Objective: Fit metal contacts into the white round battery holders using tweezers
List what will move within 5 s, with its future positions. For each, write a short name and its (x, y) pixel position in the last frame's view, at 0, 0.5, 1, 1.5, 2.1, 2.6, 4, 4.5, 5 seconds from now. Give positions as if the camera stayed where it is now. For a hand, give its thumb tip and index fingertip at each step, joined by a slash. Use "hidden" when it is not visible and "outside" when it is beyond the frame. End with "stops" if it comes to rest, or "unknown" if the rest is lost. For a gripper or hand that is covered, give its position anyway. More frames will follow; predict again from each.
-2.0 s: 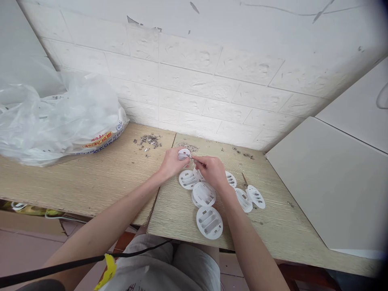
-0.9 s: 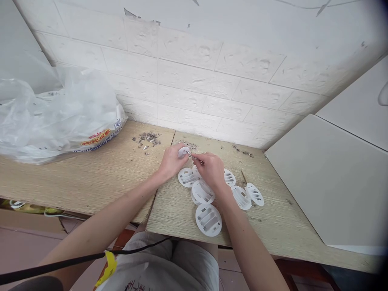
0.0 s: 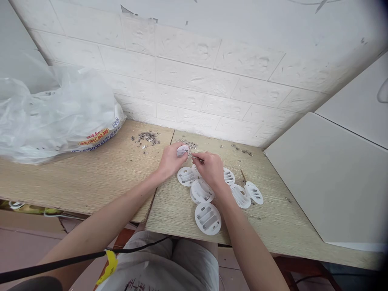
white round battery holder: (182, 151) (182, 152) (182, 151) (184, 153) (185, 154) (186, 155) (180, 150) (170, 148) (169, 151)
metal tweezers: (197, 158) (196, 158) (196, 159) (196, 160) (194, 161) (194, 160) (207, 151) (196, 157) (191, 160)
white round battery holder: (202, 190) (202, 190) (202, 190) (202, 190) (202, 190) (202, 190) (202, 190) (202, 190) (217, 183)
white round battery holder: (208, 218) (208, 218) (208, 218) (208, 218) (208, 218) (208, 218) (208, 218) (208, 218) (212, 205)
white round battery holder: (196, 170) (196, 170) (196, 170) (196, 170) (196, 170) (196, 170) (196, 170) (196, 170) (200, 162)
left hand: (187, 153)/(189, 152) (187, 153)/(189, 152) (187, 154)/(189, 151) (186, 155)/(189, 154) (186, 158)/(188, 156) (184, 160)/(190, 156) (186, 150)/(185, 144) (172, 143)/(175, 142) (169, 141)/(176, 142)
right hand: (195, 158)/(191, 154) (195, 159)/(190, 154) (195, 158)/(190, 155) (196, 160)/(191, 160) (196, 160)/(190, 163) (196, 161)/(189, 162) (204, 149)/(198, 150) (195, 157)/(189, 154) (186, 172)/(181, 167)

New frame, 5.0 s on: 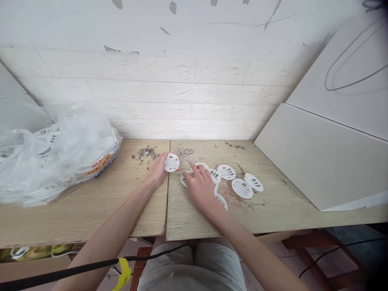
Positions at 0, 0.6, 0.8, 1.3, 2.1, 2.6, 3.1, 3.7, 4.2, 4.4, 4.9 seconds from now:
white round battery holder: (172, 162) (172, 164) (174, 164) (174, 161) (175, 166) (176, 165) (177, 166) (178, 169) stops
metal tweezers: (192, 166) (214, 161) (208, 156) (188, 170) (189, 173) (190, 172) stops
white round battery holder: (186, 179) (207, 170) (208, 170) (213, 170) stops
white round battery holder: (220, 182) (233, 171) (235, 170) (229, 172) stops
white round battery holder: (221, 203) (227, 198) (230, 196) (235, 191) stops
white round battery holder: (202, 167) (220, 161) stops
white round battery holder: (226, 171) (247, 170) stops
white round battery holder: (242, 188) (249, 187) stops
white round battery holder: (253, 182) (262, 182) stops
left hand: (170, 153)/(175, 153) (168, 156)/(173, 155) (170, 158)/(174, 157) (173, 152)/(178, 160) (172, 156)/(176, 165) (173, 155)/(173, 165) (176, 157)/(177, 166) (178, 161)/(179, 169) (181, 164)/(182, 170) stops
right hand: (190, 178)/(185, 175) (212, 166)/(208, 164) (212, 160)/(206, 156) (186, 170)/(180, 168) (187, 173)/(184, 178) (188, 172)/(188, 179) (188, 171)/(188, 178) (189, 174)/(188, 181) (188, 174)/(185, 180) (188, 174)/(186, 179) (190, 172)/(191, 180)

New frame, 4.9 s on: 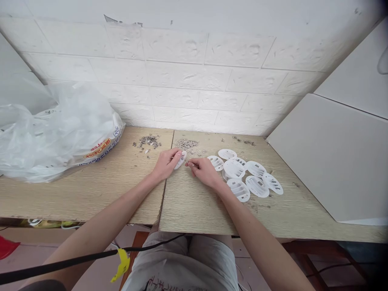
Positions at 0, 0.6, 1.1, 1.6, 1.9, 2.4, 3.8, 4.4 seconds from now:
white round battery holder: (181, 160) (180, 153) (181, 154) (186, 158) (185, 163) (185, 166) (186, 186) (182, 169)
metal tweezers: (193, 165) (196, 158) (195, 157) (204, 153) (199, 158) (207, 154) (203, 154) (208, 153)
left hand: (181, 151)/(183, 159) (175, 143)/(184, 148) (176, 145)/(188, 149) (186, 154)/(188, 153) (185, 160)/(189, 158) (183, 159)/(185, 158) (186, 180)/(187, 179) (182, 164)/(183, 160)
right hand: (190, 165)/(191, 172) (187, 158)/(189, 163) (186, 156)/(191, 163) (193, 153)/(196, 157) (189, 159)/(191, 161) (197, 152)/(198, 157) (195, 153)/(197, 159) (203, 151)/(199, 149)

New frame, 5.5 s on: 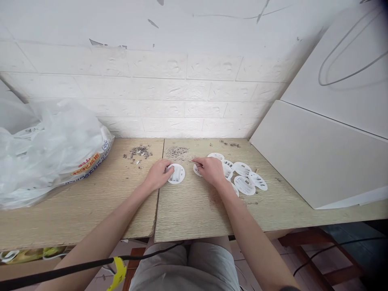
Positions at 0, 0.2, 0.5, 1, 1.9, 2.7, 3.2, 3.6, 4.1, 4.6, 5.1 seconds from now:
white round battery holder: (176, 173) (174, 171) (173, 174) (173, 175) (173, 175) (172, 174) (165, 171) (160, 160) (162, 159) (168, 168) (169, 169)
metal tweezers: (198, 164) (194, 168) (197, 164) (194, 167) hidden (207, 141) (187, 172) (185, 173) (192, 165) stops
white round battery holder: (198, 169) (194, 173) (193, 173) stops
left hand: (172, 167)/(171, 173) (172, 166)/(175, 165) (171, 166)/(175, 165) (171, 166)/(175, 165) (170, 168)/(175, 166) (170, 168)/(175, 161) (167, 168)/(170, 156) (160, 156)/(161, 155) (167, 160)/(167, 158) (175, 166)/(175, 167) (176, 166)/(177, 167)
right hand: (201, 165)/(192, 162) (196, 169)/(187, 168) (199, 164)/(190, 164) (197, 167)/(189, 168) (223, 141)/(224, 141) (193, 148)/(192, 149) (173, 177)/(172, 176) (173, 183)/(171, 183) (178, 169)/(174, 166) stops

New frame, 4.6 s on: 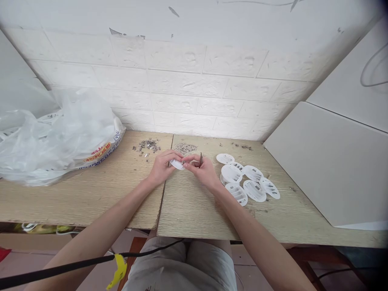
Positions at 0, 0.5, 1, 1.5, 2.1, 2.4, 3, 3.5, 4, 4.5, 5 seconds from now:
white round battery holder: (176, 164) (177, 165) (178, 168) (179, 159) (183, 166) (183, 167) (178, 167) (178, 166) (179, 168) (183, 161) (192, 163)
metal tweezers: (201, 162) (199, 164) (194, 168) (209, 157) (198, 162) (197, 161) (197, 158) (197, 157) (197, 157) (202, 158) (201, 161)
left hand: (183, 163)/(183, 164) (184, 163)/(184, 164) (183, 165)/(185, 166) (181, 162)/(184, 158) (186, 167)/(188, 161) (187, 165)/(189, 161) (183, 159)/(184, 160) (184, 159)/(184, 160) (184, 162)/(185, 160) (184, 159)/(188, 156) (188, 167)/(189, 153)
right hand: (184, 164)/(182, 162) (184, 165)/(181, 163) (183, 167)/(179, 168) (192, 156)/(190, 154) (190, 161)/(186, 161) (188, 162)/(187, 162) (181, 162)/(185, 158) (181, 160)/(185, 158) (184, 161)/(186, 158) (188, 157)/(190, 156) (188, 164)/(190, 161)

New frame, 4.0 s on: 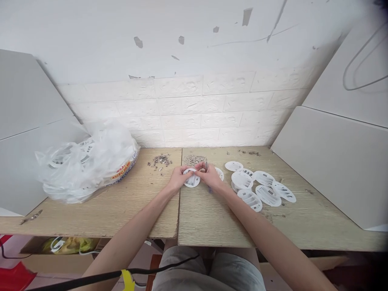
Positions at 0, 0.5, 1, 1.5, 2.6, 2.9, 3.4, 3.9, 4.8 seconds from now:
white round battery holder: (192, 178) (194, 171) (203, 173) (192, 165) (184, 166) (184, 166) (186, 168) (190, 167) (194, 170)
metal tweezers: (207, 167) (212, 167) (211, 170) (209, 171) (201, 176) (202, 173) (201, 176) (203, 172) (202, 175)
left hand: (196, 172)/(196, 171) (196, 170)/(199, 166) (200, 176)/(199, 164) (191, 165)/(191, 160) (185, 164)/(187, 163) (186, 165)/(186, 163) (188, 167)/(190, 164) (188, 163)/(193, 163) (196, 170)/(194, 165)
right hand: (195, 172)/(197, 168) (199, 168)/(200, 166) (199, 174)/(201, 171) (201, 165)/(197, 171) (201, 177)/(201, 176) (203, 174)/(202, 175) (203, 178)/(205, 180) (201, 170)/(201, 173) (203, 175)/(201, 181)

